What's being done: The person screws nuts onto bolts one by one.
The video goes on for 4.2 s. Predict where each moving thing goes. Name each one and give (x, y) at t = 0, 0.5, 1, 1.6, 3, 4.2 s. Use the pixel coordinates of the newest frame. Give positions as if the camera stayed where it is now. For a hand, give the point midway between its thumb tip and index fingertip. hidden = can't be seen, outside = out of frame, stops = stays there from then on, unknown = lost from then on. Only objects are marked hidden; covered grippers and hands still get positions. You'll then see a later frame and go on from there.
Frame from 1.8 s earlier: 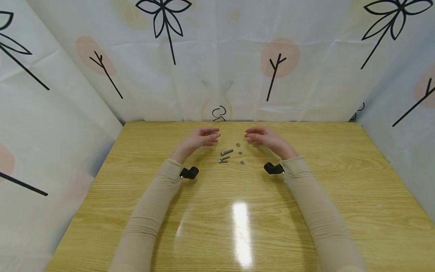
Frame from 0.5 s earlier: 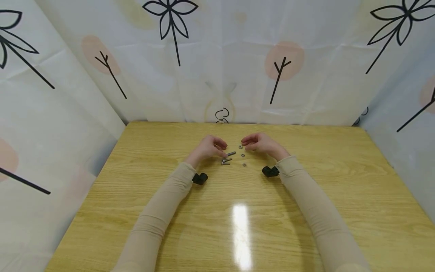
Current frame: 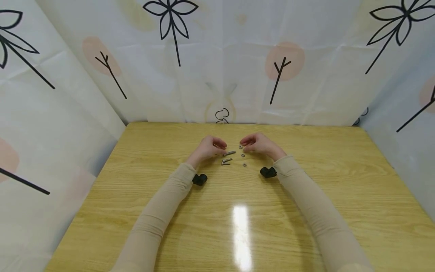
large silver bolt: (230, 153) (230, 152) (230, 153) (230, 152) (237, 133) (241, 133)
large silver hex nut: (241, 147) (241, 147) (241, 147) (241, 148) (246, 132) (248, 132)
left hand: (226, 150) (226, 153) (226, 154) (226, 154) (232, 134) (236, 135)
right hand: (241, 147) (240, 148) (240, 148) (240, 148) (246, 132) (249, 132)

